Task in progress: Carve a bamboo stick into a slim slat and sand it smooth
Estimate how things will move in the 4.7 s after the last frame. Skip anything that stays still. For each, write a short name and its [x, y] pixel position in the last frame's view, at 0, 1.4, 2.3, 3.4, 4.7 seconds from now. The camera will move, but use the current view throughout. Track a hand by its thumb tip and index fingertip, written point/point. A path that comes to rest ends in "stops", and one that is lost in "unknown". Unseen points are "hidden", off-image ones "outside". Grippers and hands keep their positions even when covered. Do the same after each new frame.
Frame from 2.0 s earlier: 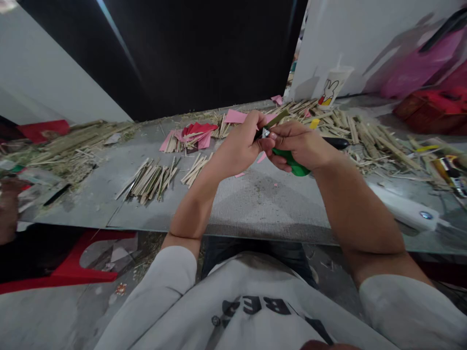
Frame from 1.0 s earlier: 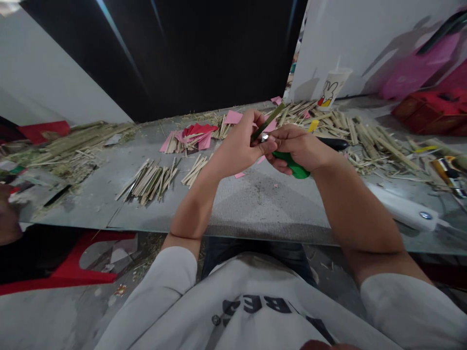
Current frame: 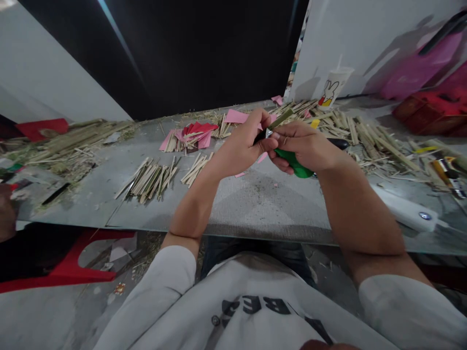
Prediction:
left hand: [285, 139]/[271, 133] [279, 134]/[255, 134] [274, 137]/[263, 135] [270, 138]/[260, 135] [282, 135]/[263, 132]

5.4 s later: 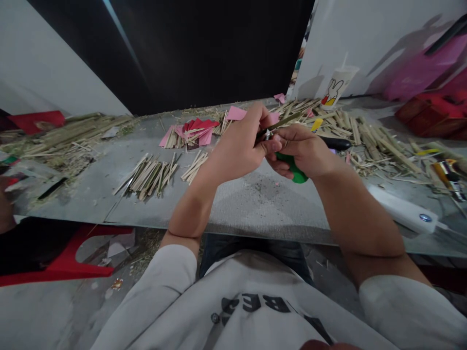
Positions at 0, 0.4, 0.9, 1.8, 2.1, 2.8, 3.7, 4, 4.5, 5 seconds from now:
flat green bamboo slat: [279, 124] [271, 127] [270, 114] [283, 116] [285, 119] [279, 123] [272, 120] [276, 125] [272, 120] [277, 125]
green-handled utility knife: [289, 160] [284, 160] [290, 145] [296, 154] [297, 156] [294, 158] [288, 156] [291, 160] [283, 157] [291, 160]
left hand: [277, 139]/[265, 134] [281, 136]/[259, 131] [277, 129]/[256, 126] [269, 137]/[270, 128] [281, 140]/[268, 131] [278, 137]/[261, 132] [275, 129]/[256, 130] [277, 137]/[260, 133] [274, 130]/[254, 129] [273, 134]/[261, 133]
right hand: [260, 143]/[276, 157] [256, 140]/[273, 156] [283, 106]/[281, 136] [277, 131]/[283, 153] [272, 134]/[282, 155] [263, 138]/[278, 152] [265, 123]/[275, 146] [263, 135]/[278, 149] [262, 124]/[274, 146] [265, 137]/[276, 153]

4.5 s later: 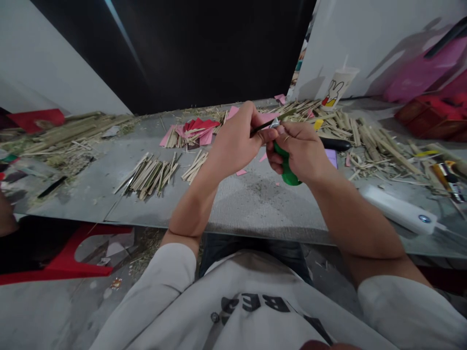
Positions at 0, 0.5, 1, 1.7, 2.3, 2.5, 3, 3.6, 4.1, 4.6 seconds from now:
flat green bamboo slat: [273, 121] [278, 125] [275, 120] [280, 116] [279, 120] [283, 121] [283, 118] [282, 119] [286, 123] [285, 122]
green-handled utility knife: [284, 157] [292, 160] [290, 159] [296, 154] [292, 156] [295, 159] [292, 157] [290, 158] [293, 161] [292, 161]
left hand: [275, 131]/[256, 130] [274, 134]/[262, 133] [274, 132]/[262, 131] [288, 128]/[264, 134] [282, 134]/[271, 133] [284, 137]/[272, 135] [282, 134]/[266, 136] [276, 133]/[267, 132] [274, 140]/[268, 133] [276, 138]/[267, 134]
right hand: [264, 125]/[275, 146] [266, 137]/[277, 154] [265, 132]/[277, 147] [273, 127]/[282, 147] [269, 131]/[281, 151] [268, 136]/[282, 154] [268, 131]/[281, 151] [266, 132]/[280, 148] [267, 140]/[278, 153] [268, 139]/[278, 156]

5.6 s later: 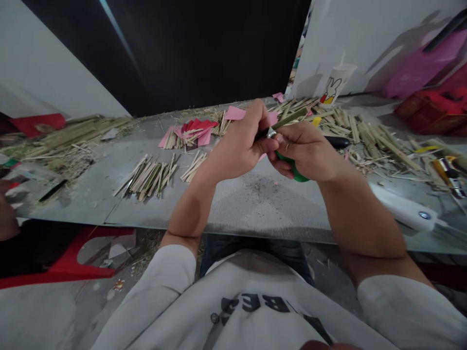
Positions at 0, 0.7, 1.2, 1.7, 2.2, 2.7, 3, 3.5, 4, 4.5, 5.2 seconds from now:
flat green bamboo slat: [282, 122] [282, 120] [282, 119] [283, 120] [283, 120] [278, 119] [283, 119] [283, 115] [282, 116] [284, 111] [278, 111]
left hand: [286, 144]/[259, 135] [281, 136]/[263, 131] [281, 140]/[261, 132] [284, 139]/[263, 133] [279, 137]/[261, 133] [285, 135]/[258, 132] [288, 142]/[259, 133] [291, 134]/[259, 131] [285, 139]/[259, 132] [296, 143]/[268, 132] [269, 134]/[264, 131]
right hand: [264, 139]/[278, 157] [266, 134]/[278, 155] [265, 135]/[276, 154] [265, 140]/[279, 157] [264, 137]/[277, 155] [266, 133]/[278, 150] [264, 139]/[277, 153] [270, 129]/[280, 151] [271, 128]/[281, 151] [270, 129]/[286, 149] [270, 128]/[279, 150]

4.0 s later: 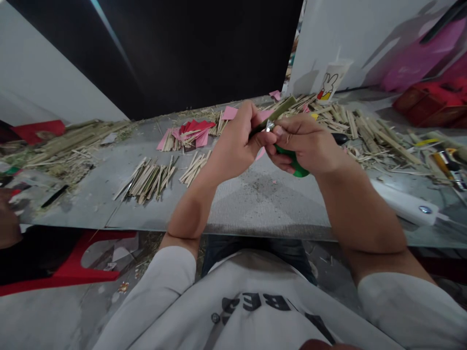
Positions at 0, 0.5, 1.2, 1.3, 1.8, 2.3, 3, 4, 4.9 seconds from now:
flat green bamboo slat: [274, 115] [276, 110] [271, 110] [275, 119] [274, 121] [273, 121] [270, 123] [267, 122] [266, 119]
left hand: [278, 138]/[253, 132] [289, 142]/[262, 131] [264, 134]/[258, 131] [267, 143]/[257, 133] [286, 157]/[264, 137] [281, 149]/[266, 139] [284, 151]/[271, 141] [286, 151]/[268, 146] [283, 142]/[265, 142]
right hand: [263, 128]/[275, 151] [262, 129]/[280, 148] [263, 127]/[273, 150] [263, 127]/[274, 149] [258, 142]/[281, 161] [258, 140]/[277, 159] [257, 152]/[278, 161] [262, 146]/[273, 161] [260, 134]/[275, 152]

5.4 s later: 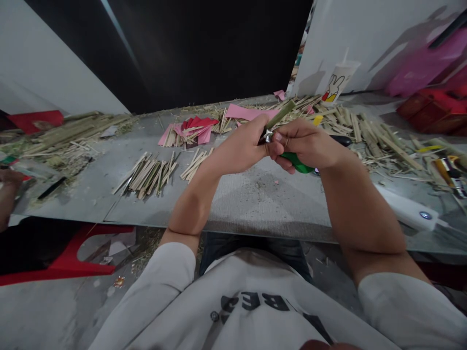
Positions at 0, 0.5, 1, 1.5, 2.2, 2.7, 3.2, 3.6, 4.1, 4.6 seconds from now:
flat green bamboo slat: [277, 119] [277, 113] [280, 115] [277, 115] [274, 112] [276, 110] [274, 113] [275, 109] [254, 102] [256, 108]
green-handled utility knife: [290, 157] [292, 153] [290, 155] [288, 153] [288, 152] [288, 151] [288, 153] [290, 151] [278, 145] [280, 141]
left hand: [292, 148]/[272, 138] [292, 140]/[271, 134] [294, 141]/[273, 133] [292, 138]/[267, 132] [292, 133]/[267, 130] [292, 130]/[269, 130] [293, 134]/[267, 130] [293, 131]/[266, 128] [272, 127]/[248, 120] [276, 138]/[251, 123]
right hand: [266, 143]/[282, 155] [270, 130]/[285, 148] [265, 136]/[285, 151] [264, 138]/[279, 150] [263, 132]/[278, 146] [264, 129]/[277, 145] [263, 136]/[277, 149] [264, 127]/[278, 145] [261, 115]/[273, 144] [272, 110]/[272, 139]

